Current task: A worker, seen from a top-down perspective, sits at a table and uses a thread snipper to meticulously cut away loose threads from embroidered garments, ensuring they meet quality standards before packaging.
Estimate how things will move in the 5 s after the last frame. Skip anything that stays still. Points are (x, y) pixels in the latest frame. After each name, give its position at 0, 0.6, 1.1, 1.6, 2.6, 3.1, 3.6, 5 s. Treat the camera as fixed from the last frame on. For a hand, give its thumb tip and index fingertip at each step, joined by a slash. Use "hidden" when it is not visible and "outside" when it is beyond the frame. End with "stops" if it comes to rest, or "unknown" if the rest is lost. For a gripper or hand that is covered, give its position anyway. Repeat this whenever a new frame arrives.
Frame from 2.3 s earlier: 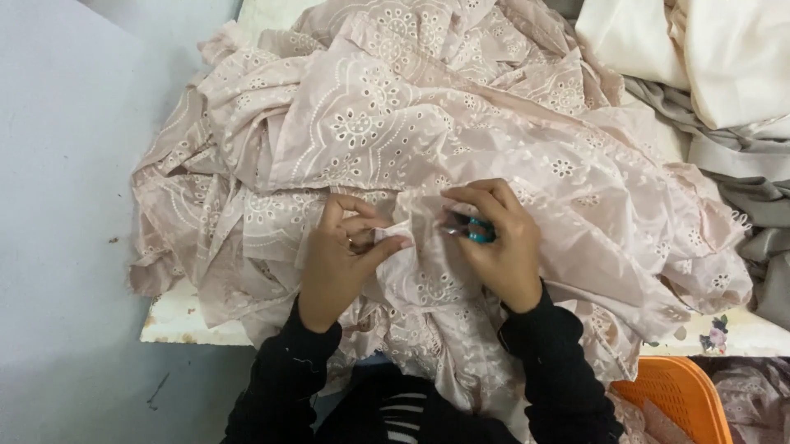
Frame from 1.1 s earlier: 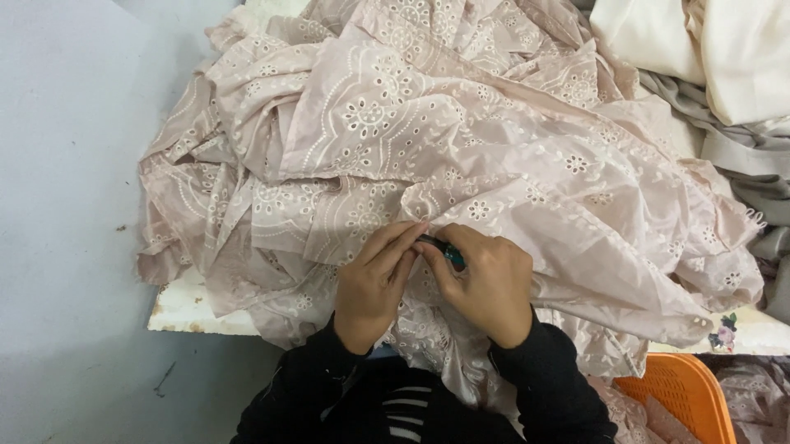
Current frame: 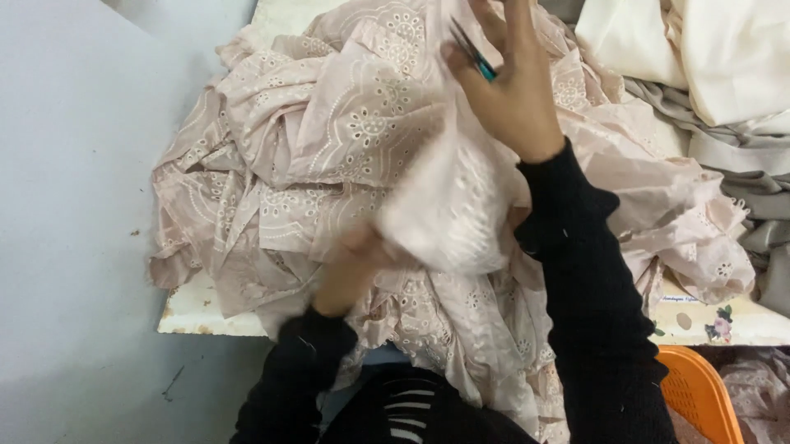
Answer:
teal and black thread snipper: (474, 54) (724, 264) (760, 134) (484, 189) (644, 48) (571, 255) outside (475, 264)
pale pink embroidered garment: (494, 203) (436, 278) (533, 218) (562, 186) (545, 186) (422, 174) (572, 212) (578, 203)
left hand: (401, 236)/(416, 245) (174, 169)/(146, 130) (377, 110)/(370, 87) (448, 202)/(434, 165) (448, 260)/(462, 259) unknown
right hand: (449, 47)/outside (691, 303)/(691, 241) (725, 130)/(752, 98) (444, 198)/(434, 170) (608, 30)/outside (549, 256)/(581, 207) (772, 125)/(776, 94) (456, 259)/(464, 267)

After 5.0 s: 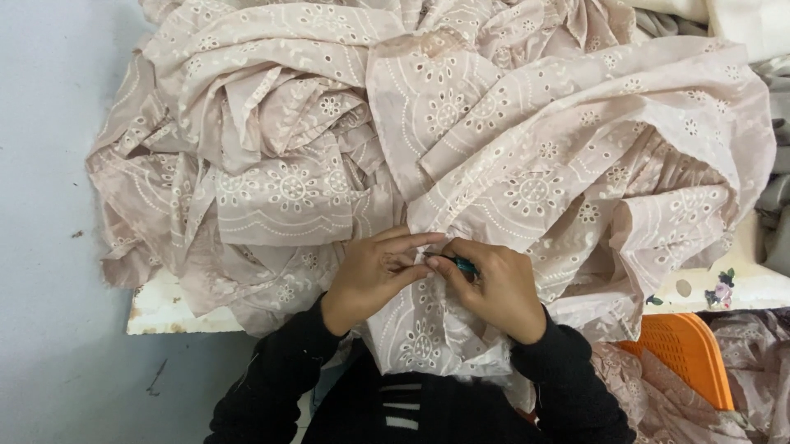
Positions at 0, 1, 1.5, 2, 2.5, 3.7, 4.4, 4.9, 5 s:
teal and black thread snipper: (457, 263) (486, 249) (461, 270) (475, 254) (443, 251) hidden (598, 201) (485, 272) (480, 278)
pale pink embroidered garment: (574, 191) (564, 184) (569, 188) (569, 186) (570, 187) (516, 151) (541, 131) (526, 138) (522, 137)
left hand: (436, 268)/(446, 230) (427, 266)/(419, 203) (428, 272)/(430, 214) (428, 294)/(428, 220) (428, 305)/(434, 220) outside (397, 246)/(406, 229) (414, 284)/(397, 222) (416, 289)/(397, 220)
right hand: (435, 259)/(445, 266) (455, 256)/(468, 239) (433, 264)/(443, 270) (449, 252)/(462, 245) (435, 257)/(444, 242) outside/(782, 48) (586, 209)/(576, 204) (459, 279)/(468, 250) (449, 281)/(461, 258)

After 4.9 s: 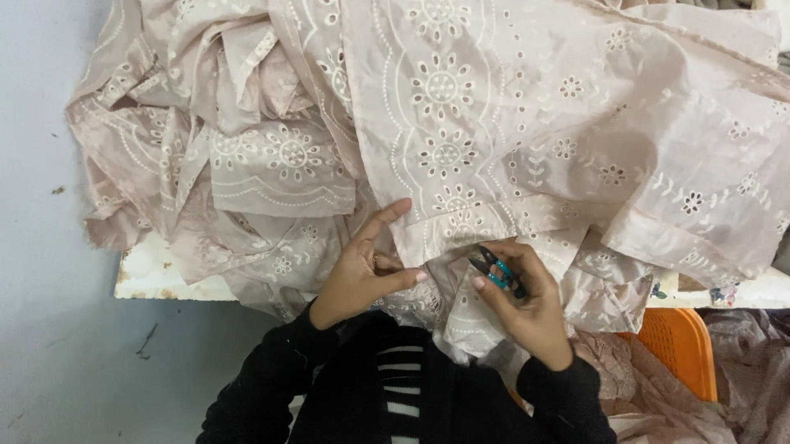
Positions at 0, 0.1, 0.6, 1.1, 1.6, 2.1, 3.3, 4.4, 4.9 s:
teal and black thread snipper: (496, 271) (490, 275) (434, 283) (433, 282) (444, 313) (450, 343) (434, 285) (591, 356) (637, 264)
pale pink embroidered garment: (555, 130) (553, 129) (556, 134) (557, 139) (556, 142) (554, 141) (550, 141) (457, 189) (458, 177)
left hand: (420, 279)/(405, 211) (423, 285)/(407, 209) (423, 296)/(411, 209) (429, 305)/(421, 218) (420, 273)/(416, 218) (415, 267)/(402, 214) (420, 265)/(402, 213) (229, 240)/(168, 169) outside
right hand: (468, 276)/(481, 246) (456, 276)/(471, 253) (426, 289)/(436, 275) (429, 285)/(435, 274) (436, 294)/(439, 279) (459, 302)/(436, 298) (432, 287)/(438, 275) (591, 322)/(614, 326) (620, 228)/(679, 216)

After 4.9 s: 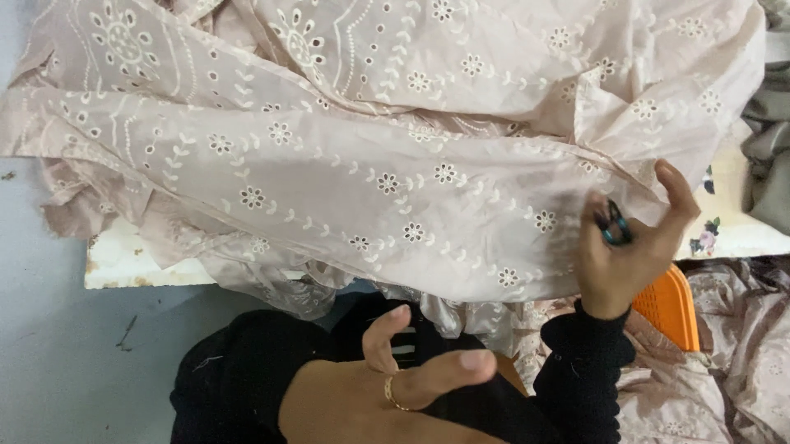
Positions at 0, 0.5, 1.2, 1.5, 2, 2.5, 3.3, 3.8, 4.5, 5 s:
teal and black thread snipper: (614, 224) (518, 220) (548, 250) (551, 197) (528, 247) (494, 303) (516, 204) (616, 258) (488, 174) (626, 175)
pale pink embroidered garment: (432, 148) (433, 130) (460, 106) (467, 110) (443, 101) (441, 103) (435, 119) (412, 66) (410, 52) (389, 70)
right hand: (596, 189)/(654, 172) (505, 209)/(514, 193) (524, 216)/(526, 208) (542, 160)/(544, 156) (519, 201)/(520, 201) (487, 260)/(481, 254) (534, 205)/(526, 201) (577, 221)/(624, 222) (459, 164)/(496, 108) (616, 172)/(599, 144)

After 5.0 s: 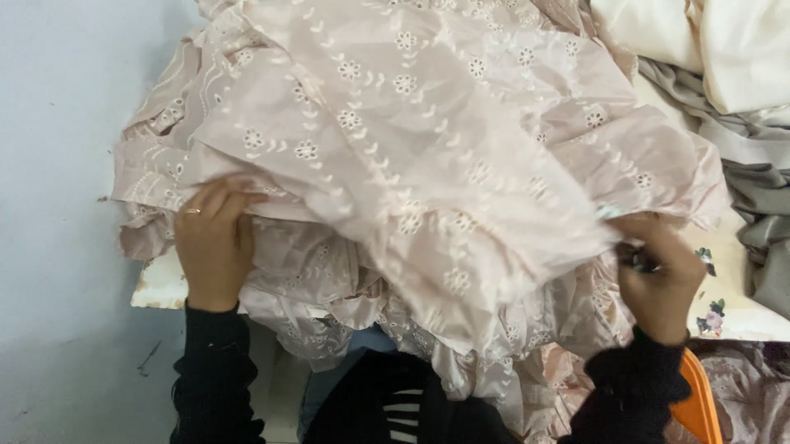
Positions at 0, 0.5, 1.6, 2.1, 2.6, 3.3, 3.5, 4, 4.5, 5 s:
teal and black thread snipper: (634, 257) (501, 296) (389, 268) (476, 303) (471, 300) (464, 295) (487, 267) (527, 218) (580, 206) (655, 219)
pale pink embroidered garment: (432, 154) (427, 168) (430, 176) (431, 161) (471, 187) (442, 164) (437, 169) (432, 174) (430, 175) (424, 174)
left hand: (248, 213)/(264, 197) (369, 260)/(332, 233) (373, 269)/(331, 249) (370, 277)/(343, 200) (163, 150)/(192, 159) (197, 195)/(194, 173) (200, 201)/(194, 160) (243, 181)/(248, 186) (238, 184)/(272, 145) (309, 261)/(304, 268)
right hand: (626, 253)/(609, 228) (464, 295)/(461, 279) (383, 274)/(393, 262) (468, 305)/(473, 266) unknown

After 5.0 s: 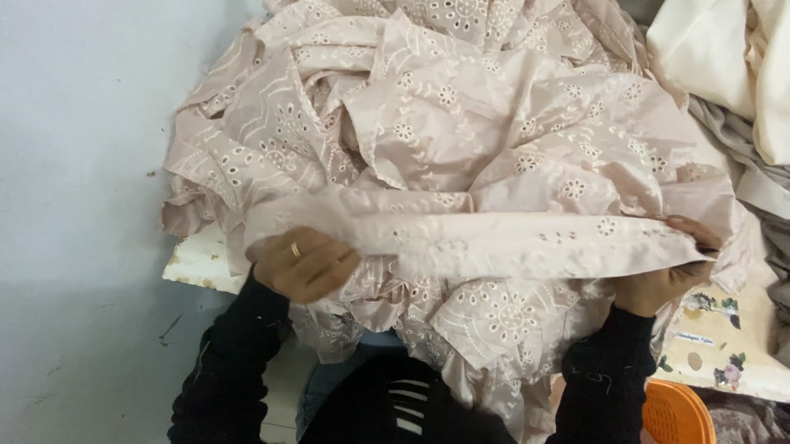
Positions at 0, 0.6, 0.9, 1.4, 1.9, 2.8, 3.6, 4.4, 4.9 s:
teal and black thread snipper: (706, 253) (664, 251) (681, 281) (742, 329) (490, 309) (451, 295) (438, 293) hidden hidden
left hand: (356, 249)/(348, 256) (383, 239)/(377, 237) (421, 307)/(414, 262) (432, 298)/(421, 243) (433, 304)/(421, 241) (430, 310)/(423, 245) (431, 308)/(428, 247) (452, 383)/(489, 338) (485, 413)/(529, 371)
right hand: (654, 228)/(674, 229) (654, 230)/(655, 220) (674, 274)/(685, 245) (733, 325)/outside (472, 311)/(489, 295) (452, 296)/(460, 289) (442, 297)/(451, 286) unknown

